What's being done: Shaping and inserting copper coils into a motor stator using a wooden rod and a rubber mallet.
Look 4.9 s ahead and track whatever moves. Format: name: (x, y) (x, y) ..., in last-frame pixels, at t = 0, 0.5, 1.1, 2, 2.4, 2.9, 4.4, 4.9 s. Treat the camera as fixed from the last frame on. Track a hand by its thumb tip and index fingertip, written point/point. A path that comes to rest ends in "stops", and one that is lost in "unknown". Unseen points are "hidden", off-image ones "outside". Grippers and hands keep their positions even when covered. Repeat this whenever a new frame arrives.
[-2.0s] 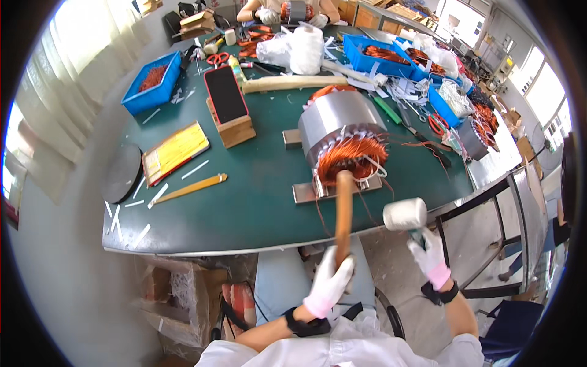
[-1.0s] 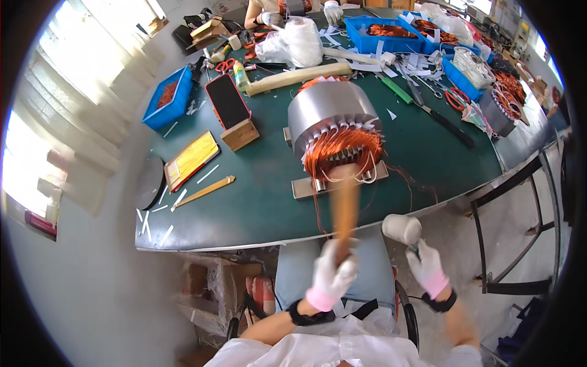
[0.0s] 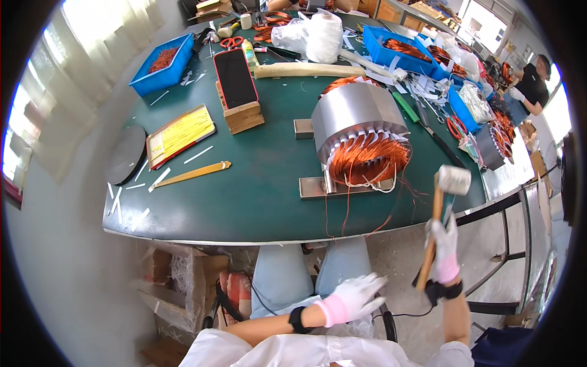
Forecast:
wooden rod: (431, 237) (438, 154) stops
white rubber mallet: (449, 197) (446, 134) stops
motor stator with copper coils: (361, 131) (364, 132) (352, 129) (282, 99) stops
metal stator stand: (341, 171) (345, 166) (333, 163) (287, 145) stops
black-handled knife: (436, 138) (436, 138) (436, 138) (436, 138) hidden hidden hidden (486, 170)
wooden phone stand: (243, 117) (243, 117) (225, 104) stops
left hand: (381, 297)/(381, 281) (238, 227)/(245, 218) (212, 119)/(213, 117) (205, 219)/(204, 210) (206, 246)/(208, 233) (220, 197)/(217, 183) (196, 248)/(190, 243) (145, 136)/(159, 87)
right hand: (434, 223)/(437, 214) (402, 191)/(400, 163) (367, 198)/(373, 183) (400, 219)/(403, 206) (412, 234)/(421, 230) (386, 190)/(385, 192) (448, 182)/(449, 167) (493, 173)/(493, 171)

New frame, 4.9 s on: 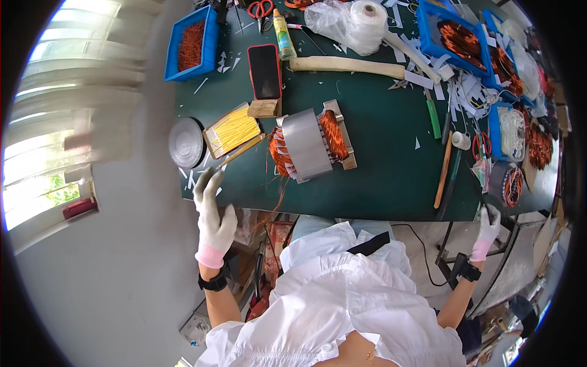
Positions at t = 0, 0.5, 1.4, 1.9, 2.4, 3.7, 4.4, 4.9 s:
black-handled knife: (483, 200) (389, 196) (318, 204) (346, 217) (336, 213) (381, 188) (332, 208) (370, 176)
left hand: (227, 207)/(220, 174) (287, 162)/(269, 147) (289, 160)/(294, 155) (286, 149)/(294, 153) (277, 156)/(291, 147) (263, 134)/(285, 135) (287, 170)/(293, 159) (286, 165)/(290, 156)
right hand: (485, 208)/(487, 206) (383, 193)/(387, 191) (318, 216)/(320, 210) (354, 229)/(349, 226) (336, 227)/(336, 225) (377, 199)/(377, 194) (331, 215)/(335, 213) (393, 186)/(383, 183)

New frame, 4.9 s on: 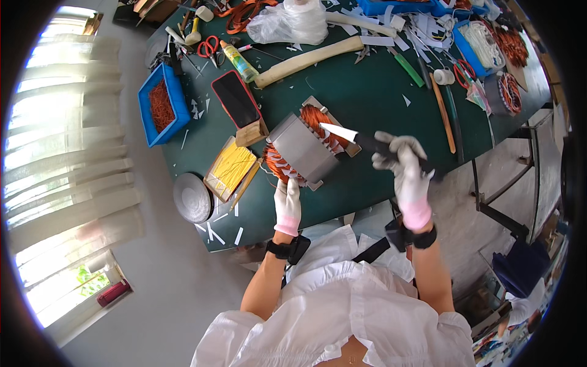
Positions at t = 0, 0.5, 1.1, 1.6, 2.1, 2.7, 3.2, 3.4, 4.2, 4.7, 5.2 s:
motor stator with copper coils: (304, 147) (305, 149) (302, 149) (302, 149) (307, 149) (305, 144) (307, 145) (305, 145) (305, 151) (308, 157) (301, 163)
metal stator stand: (314, 144) (314, 144) (314, 144) (314, 144) (314, 144) (314, 144) (314, 144) (314, 144) (314, 144) (309, 154) (307, 161)
black-handled knife: (374, 146) (400, 165) (358, 169) (343, 181) (390, 166) (352, 184) (342, 178) (382, 165) (403, 121) (413, 97) (413, 97)
left hand: (292, 178)/(293, 168) (266, 171)/(287, 153) (204, 173)/(205, 165) (261, 191)/(260, 182) (299, 183)/(302, 182) (312, 140)/(311, 122) (315, 140)/(316, 132) (295, 160)/(271, 145) (256, 160)/(288, 150) (289, 186)/(290, 176) (287, 191)/(288, 186)
right hand: (402, 146)/(392, 148) (422, 169)/(419, 170) (354, 177)/(362, 172) (349, 199)/(350, 192) (405, 177)/(400, 176) (352, 199)/(355, 191) (335, 196)/(338, 189) (391, 192)/(386, 190) (421, 132)/(409, 130) (352, 156)/(357, 156) (452, 234)/(443, 237)

